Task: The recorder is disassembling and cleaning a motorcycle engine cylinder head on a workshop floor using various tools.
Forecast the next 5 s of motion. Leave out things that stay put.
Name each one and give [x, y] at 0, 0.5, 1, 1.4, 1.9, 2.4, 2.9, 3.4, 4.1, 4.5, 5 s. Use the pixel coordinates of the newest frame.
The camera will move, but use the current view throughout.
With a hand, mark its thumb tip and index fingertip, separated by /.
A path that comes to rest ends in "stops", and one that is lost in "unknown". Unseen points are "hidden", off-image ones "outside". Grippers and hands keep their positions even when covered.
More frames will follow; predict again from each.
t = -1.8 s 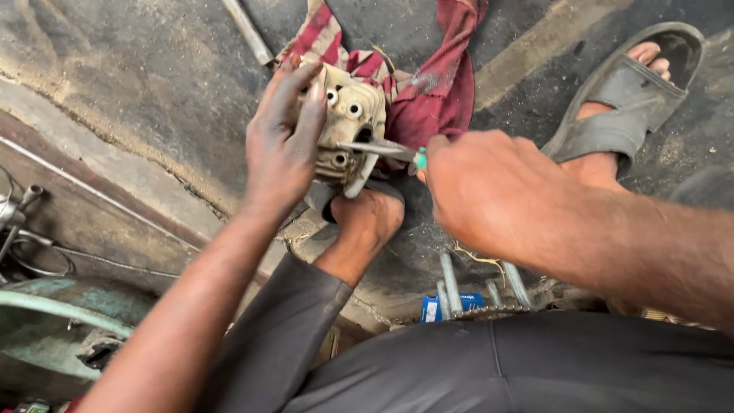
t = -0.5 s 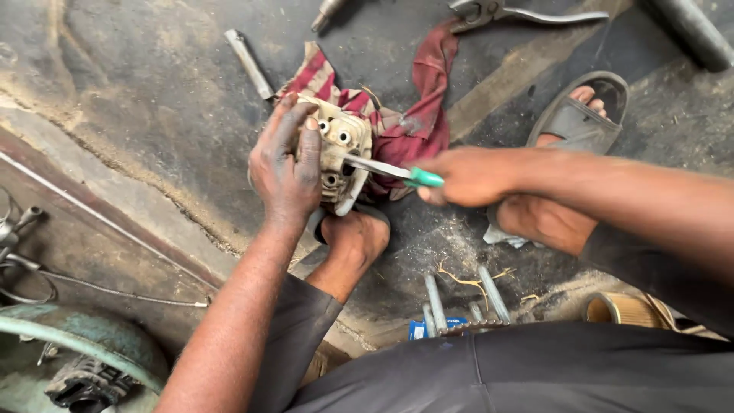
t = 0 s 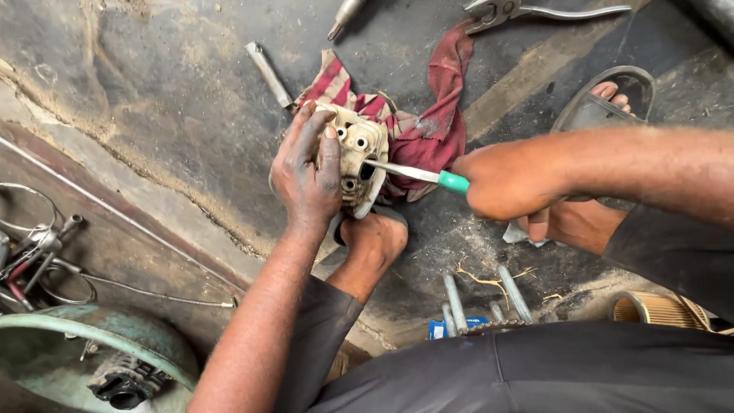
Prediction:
beige metal cylinder head: [346, 155] [350, 164] [347, 156] [346, 152] [348, 148] [347, 146] [349, 147] [349, 152] [350, 129] [353, 140] [364, 141]
green-handled long-nose pliers: [434, 177] [383, 170] hidden hidden hidden hidden [392, 168] [389, 168] [391, 170] [399, 181] [416, 185]
left hand: [328, 132]/[326, 114] [329, 129]/[327, 113] [326, 123]/[325, 110] [327, 116]/[324, 103] [326, 117]/[323, 102] [325, 118]/[320, 101] [326, 119]/[320, 103] [327, 120]/[323, 101] [335, 134]/[328, 104] [334, 129]/[328, 102] [357, 136]/[350, 110]
right hand: [484, 205]/[488, 205] [432, 214]/[436, 192] [426, 183]/[414, 175] [428, 178]/[417, 170] [445, 162]/[438, 153] [421, 186]/[419, 174] [429, 200]/[436, 179] [443, 184]/[441, 161] [439, 185]/[450, 169] [422, 220]/[435, 203] [437, 206]/[450, 190]

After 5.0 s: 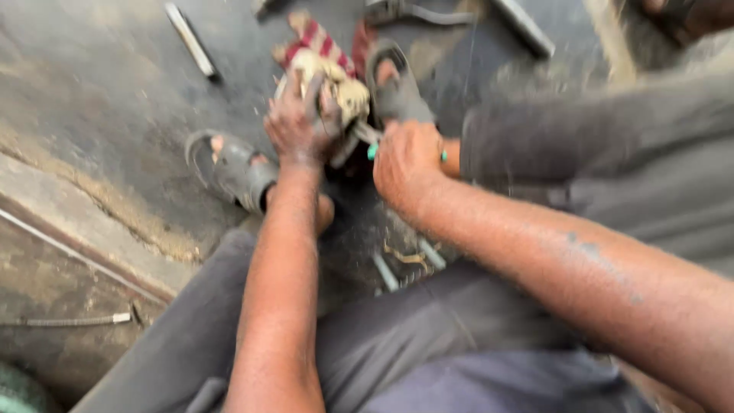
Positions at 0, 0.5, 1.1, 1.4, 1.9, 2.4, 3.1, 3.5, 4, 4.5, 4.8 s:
green-handled long-nose pliers: [372, 143] [454, 153] [384, 152] [381, 155] [373, 152] [372, 151] [380, 168] [373, 162] stops
left hand: [324, 95]/[318, 72] [319, 94]/[295, 65] [309, 74]/[300, 66] [310, 77]/[299, 66] [312, 76]/[302, 62] [312, 81]/[302, 67] [313, 85]/[302, 70] stops
right hand: [390, 161]/[399, 148] [479, 187]/[491, 174] [389, 172]/[393, 184] [397, 178]/[390, 192] [382, 167]/[376, 188] [375, 161]/[372, 181] [392, 200]/[378, 197] [400, 198]/[379, 203] [389, 182]/[373, 194] [370, 161]/[359, 185] [377, 167]/[366, 190]

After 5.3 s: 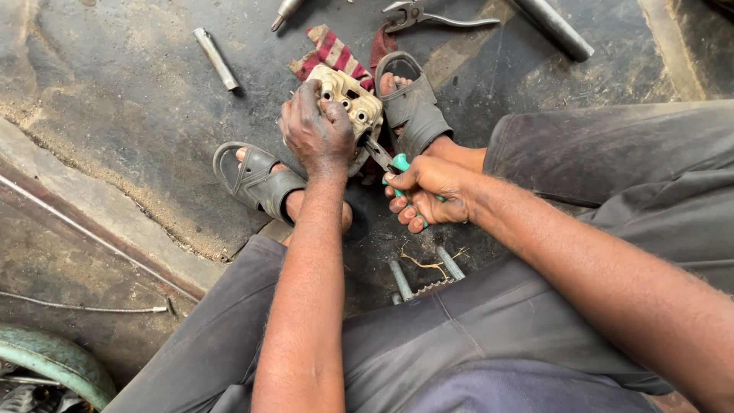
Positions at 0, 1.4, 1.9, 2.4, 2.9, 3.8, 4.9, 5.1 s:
beige metal cylinder head: [347, 109] [323, 122] stops
green-handled long-nose pliers: [392, 170] [389, 163] [391, 164] [387, 161] [382, 159] [376, 155] [508, 281] [543, 362]
small dark valve seal: hidden hidden hidden hidden hidden hidden [392, 194] [410, 260]
left hand: [327, 105]/[318, 84] [361, 136]/[369, 158] [379, 138]/[393, 148] [369, 138]/[388, 148] [400, 145]/[409, 163] [397, 151]/[407, 174] [334, 189]/[390, 148] [379, 239]/[405, 197]
right hand: [386, 180]/[394, 191] [403, 190]/[391, 192] [399, 182]/[389, 190] [388, 180]/[392, 189] [399, 186]/[396, 189] [396, 192]/[390, 196] [590, 357]/[498, 316] outside/[501, 373]

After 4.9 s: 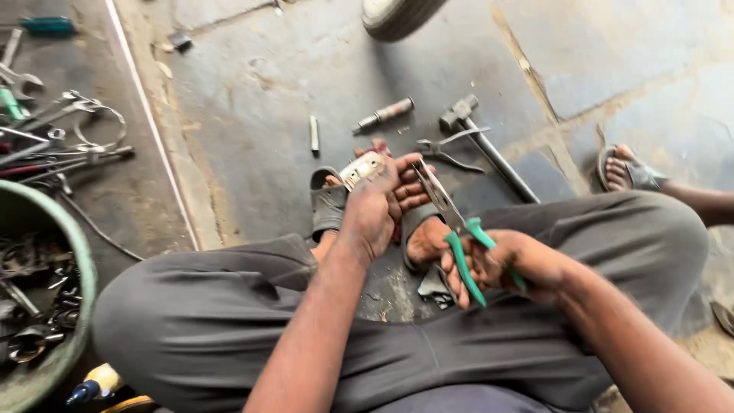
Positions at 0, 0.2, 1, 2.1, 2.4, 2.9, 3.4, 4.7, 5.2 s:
beige metal cylinder head: [362, 172] [362, 172] [362, 172] [362, 172] [362, 172] [362, 172] [362, 172] [387, 169] [389, 157]
green-handled long-nose pliers: [459, 228] [467, 247] [460, 172] [433, 176] [430, 180] [431, 183] [457, 177] [568, 138] [536, 126]
small dark valve seal: [416, 164] [422, 171] [419, 156] [432, 170] [435, 176] [400, 154] hidden hidden hidden
left hand: [389, 157]/[419, 156] [409, 167]/[424, 159] [409, 161]/[419, 155] [430, 183]/[425, 165] [428, 184]/[431, 170] [392, 167]/[387, 156] outside [388, 175]/[378, 136] [382, 136]/[361, 149]
right hand: [492, 274]/[448, 263] [511, 305]/[443, 278] [464, 199]/[469, 193] [435, 192]/[447, 185] [436, 197]/[446, 189] [435, 200]/[447, 191] [458, 192]/[463, 186] [557, 168]/[544, 159] [521, 157]/[520, 146]

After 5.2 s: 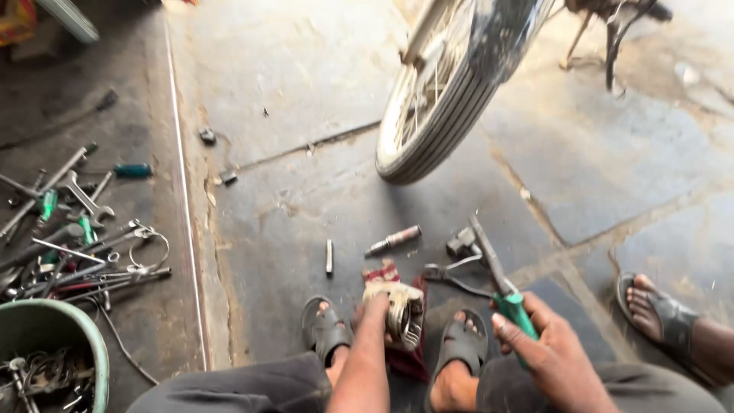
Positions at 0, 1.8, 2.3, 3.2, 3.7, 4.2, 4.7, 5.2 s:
beige metal cylinder head: [397, 312] [403, 316] [399, 323] [389, 340] [399, 316] stops
green-handled long-nose pliers: [507, 296] [414, 373] [410, 362] [429, 387] [424, 375] stops
left hand: [389, 292]/[371, 303] [413, 300]/[397, 293] unknown
right hand: [498, 325]/[498, 313] [420, 398]/[413, 395] [414, 379]/[409, 381] [406, 373]/[406, 379] [419, 388]/[420, 395] [434, 390]/[426, 390] [430, 393]/[417, 390] [423, 379]/[413, 385]

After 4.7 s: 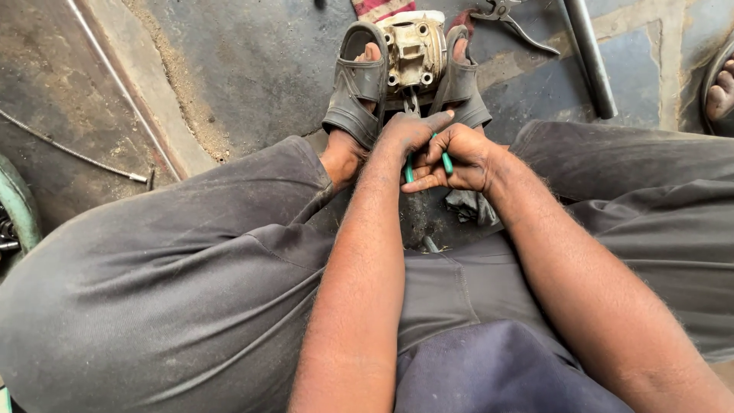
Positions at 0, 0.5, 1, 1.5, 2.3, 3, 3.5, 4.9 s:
left hand: [451, 115]/[423, 132] [452, 112]/[435, 131] [445, 119]/[424, 135] [446, 135]/[422, 149] [450, 125]/[449, 147] [446, 123]/[440, 152] [451, 121]/[439, 147] [442, 124]/[421, 140]
right hand: [427, 158]/[410, 152] [425, 144]/[408, 149] [421, 145]/[412, 147] [430, 135]/[421, 141] [439, 176]/[415, 171] [436, 168]/[416, 173] [428, 160]/[409, 159] [431, 150]/[429, 153]

